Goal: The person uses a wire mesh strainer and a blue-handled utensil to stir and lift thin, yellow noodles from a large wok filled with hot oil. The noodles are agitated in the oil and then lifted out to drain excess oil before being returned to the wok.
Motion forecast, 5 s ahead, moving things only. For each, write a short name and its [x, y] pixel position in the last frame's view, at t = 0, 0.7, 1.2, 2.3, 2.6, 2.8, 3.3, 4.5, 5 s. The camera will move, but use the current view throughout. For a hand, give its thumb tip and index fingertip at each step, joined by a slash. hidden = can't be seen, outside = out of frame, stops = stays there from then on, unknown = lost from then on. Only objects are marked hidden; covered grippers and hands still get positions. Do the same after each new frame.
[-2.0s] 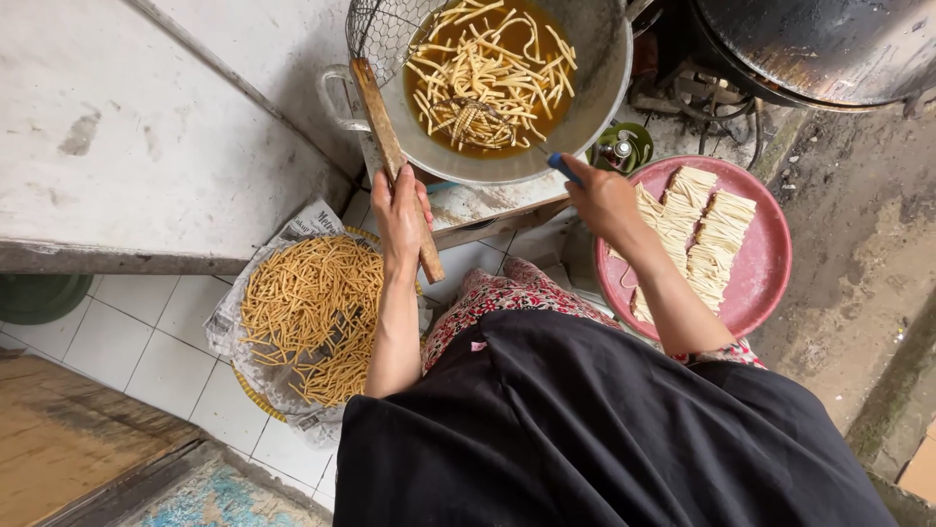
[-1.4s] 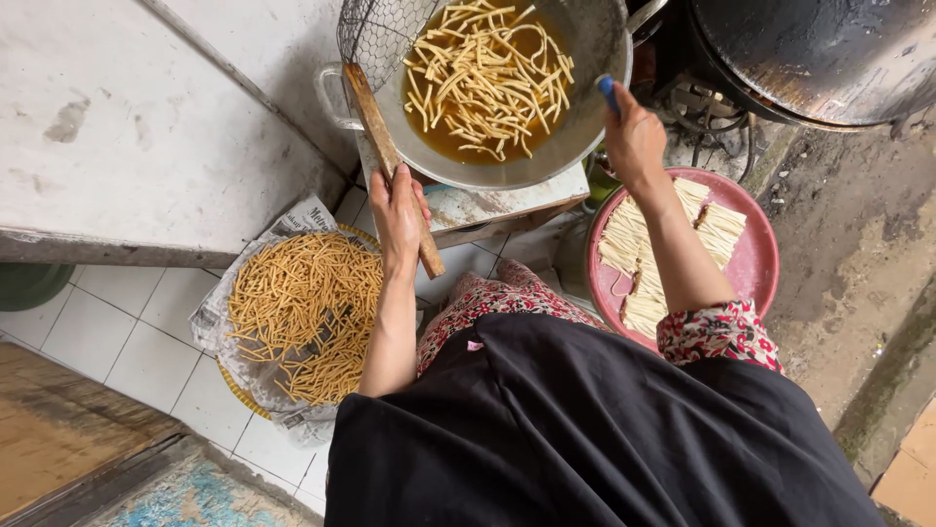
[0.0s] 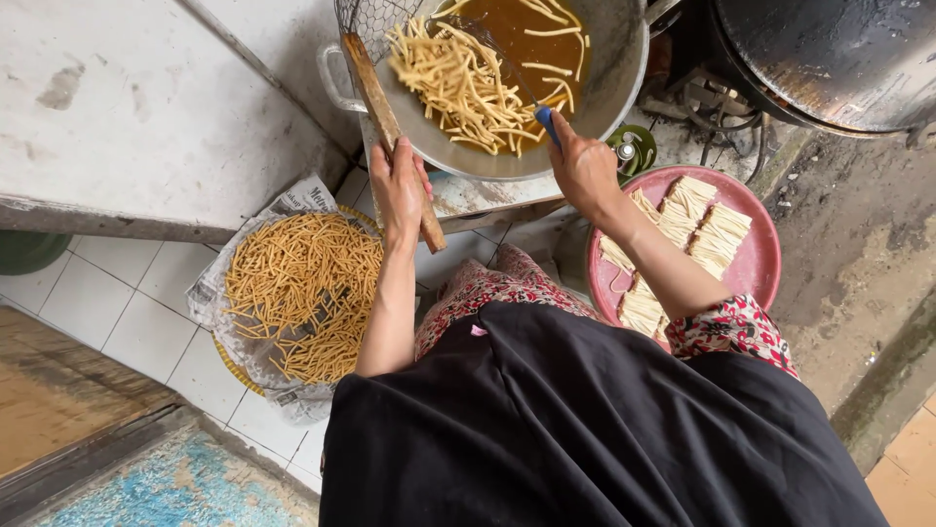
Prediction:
wire mesh strainer with wooden handle: [352, 44] [345, 45] [331, 43] [352, 24] [369, 25] [393, 22] [410, 12] [416, 8] [426, 19]
blue-handled wire skimmer: [519, 97] [514, 149] [524, 96] [540, 88] [541, 93] [537, 92] [540, 85] [518, 74] [523, 73]
batch of thin yellow fried noodles: [462, 83] [470, 93] [484, 76] [490, 66] [490, 72] [492, 71] stops
left hand: [401, 140]/[407, 146] [393, 141]/[397, 140] [382, 144]/[389, 143] [396, 139]/[402, 136] [406, 148]/[416, 143] [421, 156]/[432, 149] [432, 159]/[441, 147] [427, 147]/[433, 143] [423, 159]/[429, 155]
right hand: [552, 148]/[553, 120] [555, 210]/[550, 174] [569, 164]/[558, 128] [594, 151]/[571, 119] [597, 152]/[572, 122] [595, 153]/[569, 123] [596, 148]/[572, 118] [599, 116]/[551, 88] [591, 105]/[554, 83]

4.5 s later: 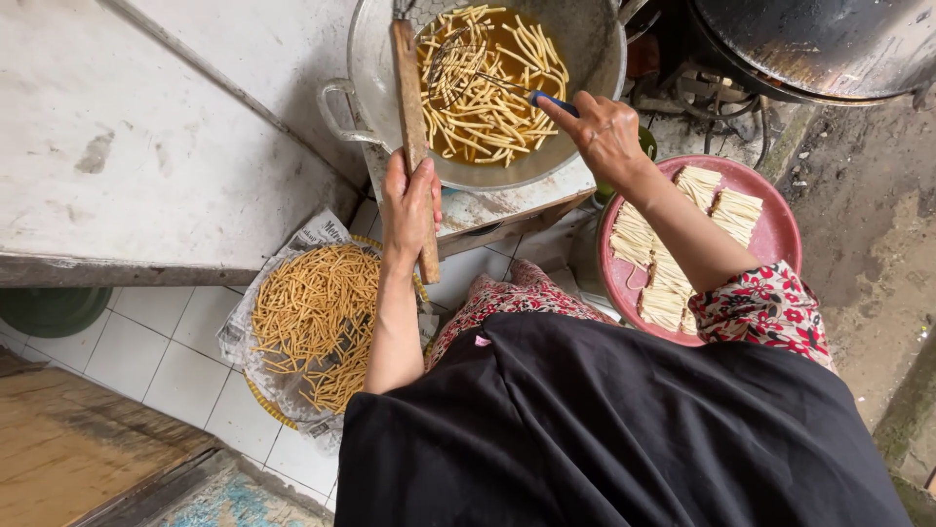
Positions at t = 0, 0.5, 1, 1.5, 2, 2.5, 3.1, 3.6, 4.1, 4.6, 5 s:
wire mesh strainer with wooden handle: [402, 35] [412, 44] [397, 42] [391, 39] [349, 73] [325, 84] [318, 85] [322, 79] [322, 72] [312, 78] [323, 76]
blue-handled wire skimmer: [506, 85] [511, 83] [514, 82] [527, 68] [602, 8] outside [522, 57] [545, 103] [561, 125] [527, 114] [608, 31]
batch of thin yellow fried noodles: [486, 85] [487, 84] [483, 90] [482, 88] [477, 80] [477, 80] [464, 91] [476, 111] [470, 105] [470, 88] [479, 91]
left hand: [426, 160]/[432, 156] [424, 172]/[430, 168] [414, 176]/[421, 164] [407, 172]/[413, 163] [386, 168]/[397, 158] [369, 173]/[379, 164] [365, 171]/[372, 163] [360, 161]/[371, 156] [359, 157]/[370, 151] [352, 161]/[364, 156] [361, 160]/[374, 152]
right hand: [590, 114]/[539, 93] [581, 104]/[541, 88] [592, 105]/[542, 88] [606, 97]/[560, 75] [630, 53]/[632, 28] [610, 9]/outside [567, 69]/[558, 58] [608, 147]/[589, 116] [634, 160]/[614, 132] [574, 164]/[560, 131] [628, 81]/[635, 49]

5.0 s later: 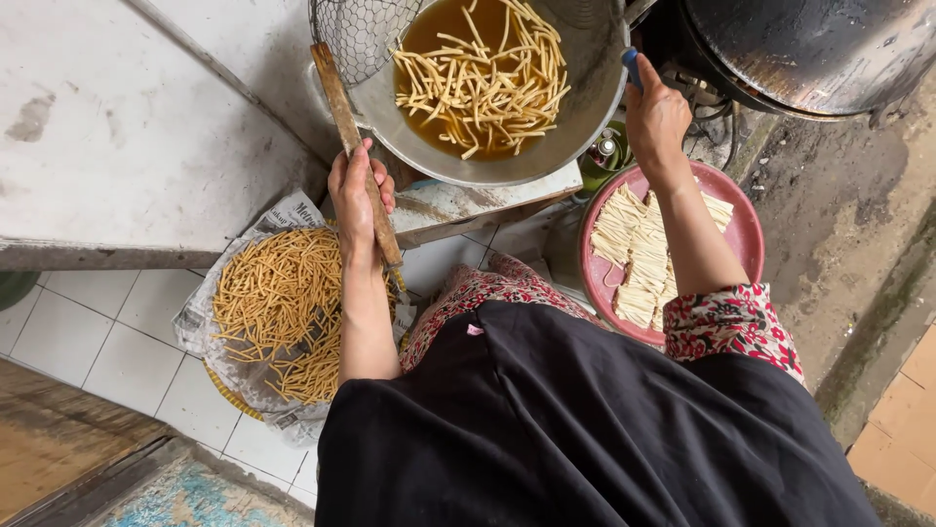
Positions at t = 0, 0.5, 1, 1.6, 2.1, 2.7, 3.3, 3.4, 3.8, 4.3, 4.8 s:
wire mesh strainer with wooden handle: [322, 53] [318, 66] [308, 72] [320, 61] [309, 63] [301, 78] [314, 45] [331, 31] [385, 32] [399, 52] [392, 45]
blue-handled wire skimmer: [620, 29] [580, 60] [518, 67] [518, 127] [543, 107] [543, 31] [488, 93] [499, 104] [521, 119] [549, 101] [562, 88]
batch of thin yellow fried noodles: [487, 82] [487, 80] [461, 88] [473, 109] [473, 104] [469, 95] [481, 102] [492, 106] [503, 105] [503, 111] [499, 101]
left hand: [360, 149]/[372, 141] [358, 160]/[368, 150] [353, 165]/[363, 157] [360, 154]/[370, 148] [352, 155]/[362, 149] [348, 172]/[359, 161] [356, 142]/[363, 145] [369, 128]/[373, 135] [411, 123]/[408, 129] [404, 128]/[403, 141] [402, 121]/[397, 133]
right hand: [635, 84]/[645, 51] [610, 90]/[605, 77] [554, 112]/[552, 86] [565, 194]/[559, 161] [579, 170]/[576, 134] [561, 70]/[557, 72] [548, 135]/[518, 110] [565, 151]/[532, 123] [588, 162]/[557, 139] [602, 160]/[591, 129] [598, 155]/[595, 121]

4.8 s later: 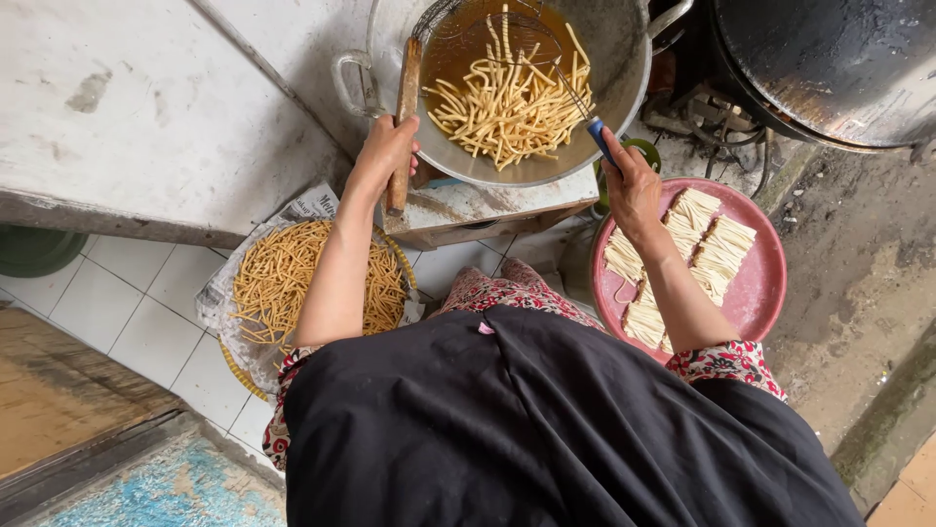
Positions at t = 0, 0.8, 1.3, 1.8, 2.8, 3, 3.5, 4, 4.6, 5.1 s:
wire mesh strainer with wooden handle: [414, 45] [417, 47] [414, 42] [416, 38] [418, 45] [418, 46] [429, 84] [448, 102] stops
blue-handled wire skimmer: [575, 95] [591, 91] [594, 96] [610, 92] [594, 160] [585, 153] [570, 89] [655, 52] [593, 77] [549, 92]
batch of thin yellow fried noodles: [509, 102] [513, 104] [515, 103] [516, 102] [522, 91] [524, 87] [537, 82] [538, 79] [523, 72] [509, 64]
left hand: [417, 117]/[413, 130] [422, 130]/[406, 135] [416, 119]/[406, 135] [416, 114]/[407, 133] [415, 112]/[406, 128] [412, 110]/[406, 122] [421, 116]/[425, 130] [467, 117]/[468, 121] [476, 108]/[480, 127] [456, 107]/[463, 119]
right hand: [607, 164]/[605, 130] [616, 163]/[619, 126] [618, 165]/[620, 130] [628, 153]/[634, 126] [659, 210]/[639, 185] [647, 200]/[626, 179] [610, 150]/[602, 121] [665, 127]/[673, 79] [579, 129]/[589, 113] [552, 159]/[564, 124]

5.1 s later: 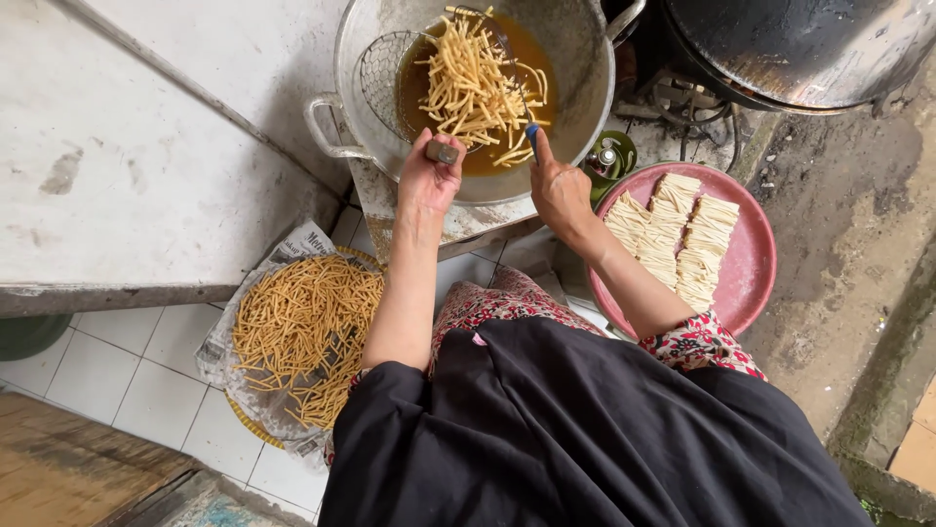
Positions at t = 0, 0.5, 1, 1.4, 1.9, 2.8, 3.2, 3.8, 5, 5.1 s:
wire mesh strainer with wooden handle: [421, 120] [422, 113] [411, 98] [397, 103] [418, 128] [441, 142] [448, 115] [443, 110] [434, 110] [432, 109]
blue-handled wire skimmer: [519, 104] [508, 102] [570, 20] [537, 49] [518, 83] [536, 74] [592, 29] [625, 52] [585, 136] [584, 138]
batch of thin yellow fried noodles: [475, 82] [479, 80] [476, 77] [472, 81] [469, 87] [483, 81] [478, 46] [467, 46] [456, 46] [453, 47]
left hand: [429, 131]/[438, 141] [418, 113]/[424, 122] [404, 95]/[426, 95] [386, 101]/[394, 105] [406, 137]/[417, 148] [425, 198]/[438, 191] [431, 180]/[443, 170] [429, 175]/[438, 165] stops
right hand: [531, 168]/[538, 132] [550, 165]/[543, 129] [593, 72]/[599, 39] [568, 76]/[561, 75] [558, 148]/[549, 110] [577, 148]/[570, 108] [612, 117]/[620, 71] [632, 117]/[640, 94] [625, 177]/[617, 166] [623, 179]/[615, 169]

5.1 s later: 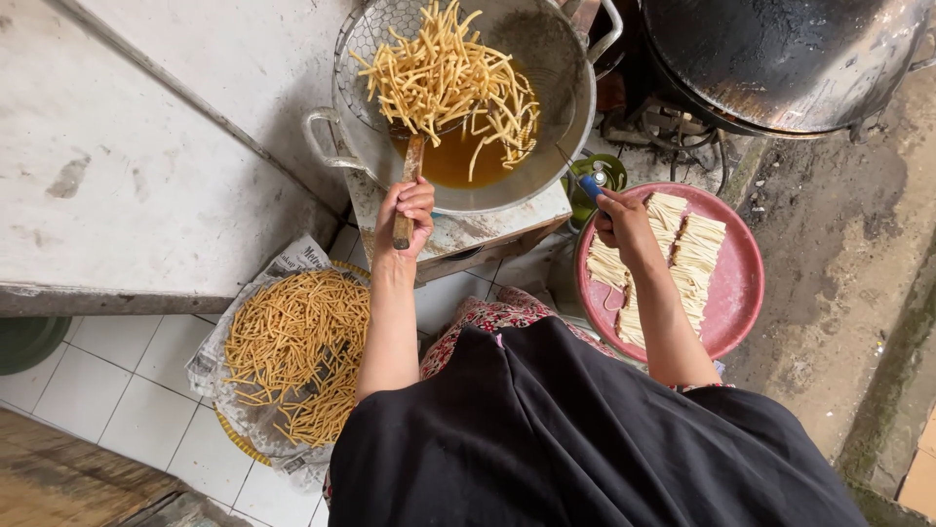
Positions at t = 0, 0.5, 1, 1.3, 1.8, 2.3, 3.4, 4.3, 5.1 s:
wire mesh strainer with wooden handle: [418, 129] [417, 138] [427, 140] [429, 140] [432, 144] [427, 142] stops
blue-handled wire skimmer: [563, 158] [554, 159] [513, 105] [500, 107] [496, 100] [499, 94] [500, 88] [495, 102] [503, 153]
batch of thin yellow fried noodles: [437, 73] [432, 88] [431, 85] [428, 86] [439, 92] [435, 88] [432, 91] [430, 93] [436, 86]
right hand: [600, 196]/[593, 187] [591, 200]/[584, 188] [524, 169]/[531, 144] [530, 174]/[531, 137] [526, 168]/[520, 132] [527, 156]/[526, 125] [547, 160]/[535, 126] [517, 186]/[520, 147] [556, 209]/[548, 178]

